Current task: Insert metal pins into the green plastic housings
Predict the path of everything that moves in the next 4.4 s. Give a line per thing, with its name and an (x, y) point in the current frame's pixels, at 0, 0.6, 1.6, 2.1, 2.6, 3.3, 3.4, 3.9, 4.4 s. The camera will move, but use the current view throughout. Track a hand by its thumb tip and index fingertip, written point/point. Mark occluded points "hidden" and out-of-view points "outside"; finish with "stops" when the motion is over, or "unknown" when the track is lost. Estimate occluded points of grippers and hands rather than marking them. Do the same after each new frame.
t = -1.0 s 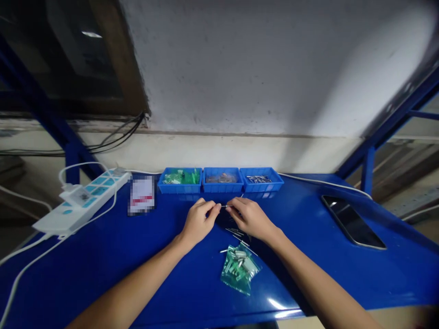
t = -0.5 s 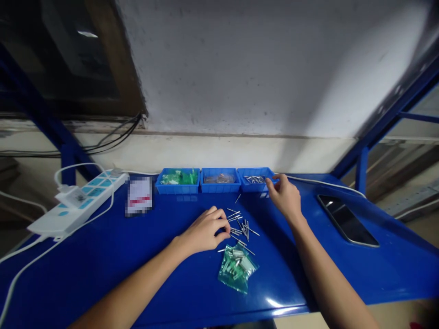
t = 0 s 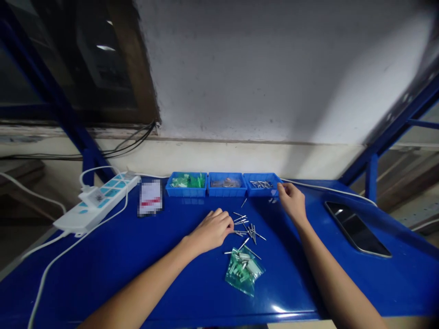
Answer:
thin metal pin: hidden hidden hidden hidden hidden (241, 231) (240, 231) (232, 210) (229, 206)
left hand: (232, 227)/(231, 230) (223, 207)/(222, 217) (224, 208)/(224, 216) (223, 209)/(225, 212) (224, 207)/(224, 215) (237, 232)/(233, 231) (237, 229)/(232, 228) (228, 211)/(229, 214) (225, 207)/(226, 205)
right hand: (278, 182)/(277, 187) (234, 210)/(233, 213) (231, 213)/(231, 210) (232, 210)/(231, 208) (233, 210)/(233, 211) (255, 194)/(254, 190) (244, 200)/(243, 196) (235, 208)/(235, 213) (233, 209)/(233, 213)

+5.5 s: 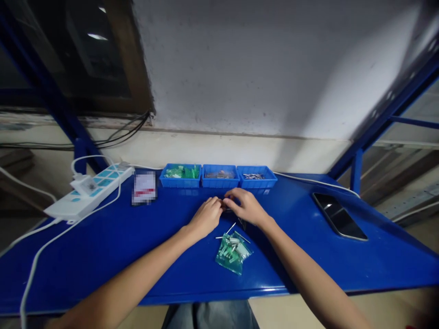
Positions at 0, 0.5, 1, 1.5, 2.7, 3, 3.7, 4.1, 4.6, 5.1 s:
left hand: (221, 207)/(224, 212) (219, 200)/(220, 197) (219, 199)/(220, 201) (221, 198)/(219, 207) (218, 198)/(219, 204) (219, 197)/(219, 199) (229, 202)/(229, 204) (222, 194)/(223, 197) (221, 192)/(222, 197) (225, 197)/(226, 198)
right hand: (226, 200)/(225, 199) (227, 203)/(226, 205) (228, 199)/(227, 203) (229, 198)/(228, 201) (225, 201)/(223, 201) (227, 197)/(226, 202) (248, 183)/(248, 182) (230, 196)/(229, 199) (230, 195)/(228, 198) (237, 191)/(235, 191)

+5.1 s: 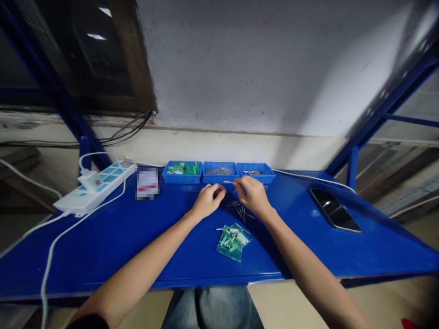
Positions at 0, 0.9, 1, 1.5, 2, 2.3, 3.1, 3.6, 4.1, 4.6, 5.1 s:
thin metal pin: hidden (231, 200) (227, 195) (226, 189) (226, 189) (227, 187) hidden hidden hidden hidden hidden
thin metal pin: hidden hidden hidden hidden hidden hidden (225, 195) (225, 192) (226, 189) (241, 173) hidden
right hand: (236, 185)/(234, 186) (234, 191)/(232, 195) (230, 192)/(228, 196) (230, 189)/(231, 196) (231, 188)/(229, 192) (233, 187)/(231, 189) (225, 199)/(223, 194) (229, 191)/(227, 194) (230, 189)/(230, 193) (247, 179)/(245, 180) (241, 190)/(244, 197)

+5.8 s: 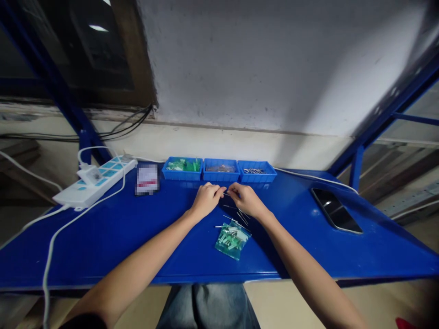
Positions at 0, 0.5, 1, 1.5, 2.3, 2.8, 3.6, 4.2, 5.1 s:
thin metal pin: hidden hidden hidden hidden hidden hidden (216, 192) (218, 192) (241, 178)
left hand: (224, 187)/(222, 197) (223, 186)/(224, 191) (223, 186)/(225, 185) (222, 185)/(222, 195) (223, 187)/(225, 191) (238, 216)/(240, 215) (210, 189)/(211, 192) (212, 189)/(211, 195) (224, 198)/(226, 201)
right hand: (230, 192)/(228, 194) (229, 190)/(229, 192) (232, 186)/(233, 195) (232, 189)/(230, 189) (232, 187)/(230, 189) (256, 176)/(256, 179) (224, 192)/(222, 193) (223, 194)/(223, 193) (248, 183)/(245, 186)

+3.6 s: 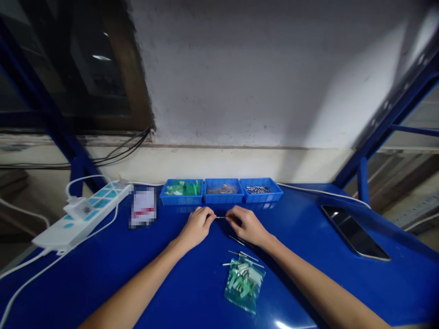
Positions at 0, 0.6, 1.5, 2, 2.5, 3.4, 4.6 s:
thin metal pin: (221, 218) (223, 218) (249, 203) hidden hidden hidden hidden
thin metal pin: hidden hidden hidden (235, 239) (227, 224) (231, 221) (238, 209)
left hand: (214, 214)/(215, 218) (216, 215)/(216, 222) (230, 227)/(233, 229) (234, 240)/(233, 240) (222, 221)/(224, 218) (225, 222)/(227, 222) (222, 220)/(224, 213)
right hand: (230, 218)/(228, 219) (229, 221)/(229, 220) (257, 210)/(253, 213) (244, 207)/(242, 207) (232, 228)/(231, 227) (238, 219)/(239, 228) (248, 214)/(246, 221)

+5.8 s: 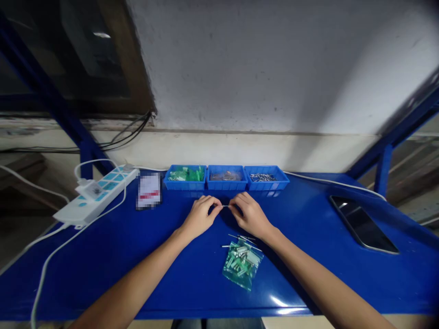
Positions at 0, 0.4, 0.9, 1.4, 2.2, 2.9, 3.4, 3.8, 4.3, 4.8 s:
left hand: (220, 206)/(221, 208) (223, 209)/(224, 210) (221, 209)/(223, 213) (221, 208)/(222, 211) (221, 208)/(223, 208) (220, 206)/(222, 209) (221, 206)/(221, 212) (222, 207)/(220, 217) (219, 207)/(219, 211) (219, 207)/(219, 213)
right hand: (230, 206)/(229, 209) (232, 208)/(231, 214) (229, 216)/(227, 213) (228, 209)/(225, 211) (229, 207)/(227, 210) (228, 209)/(227, 210) (229, 209)/(228, 209) (227, 211)/(225, 210) stops

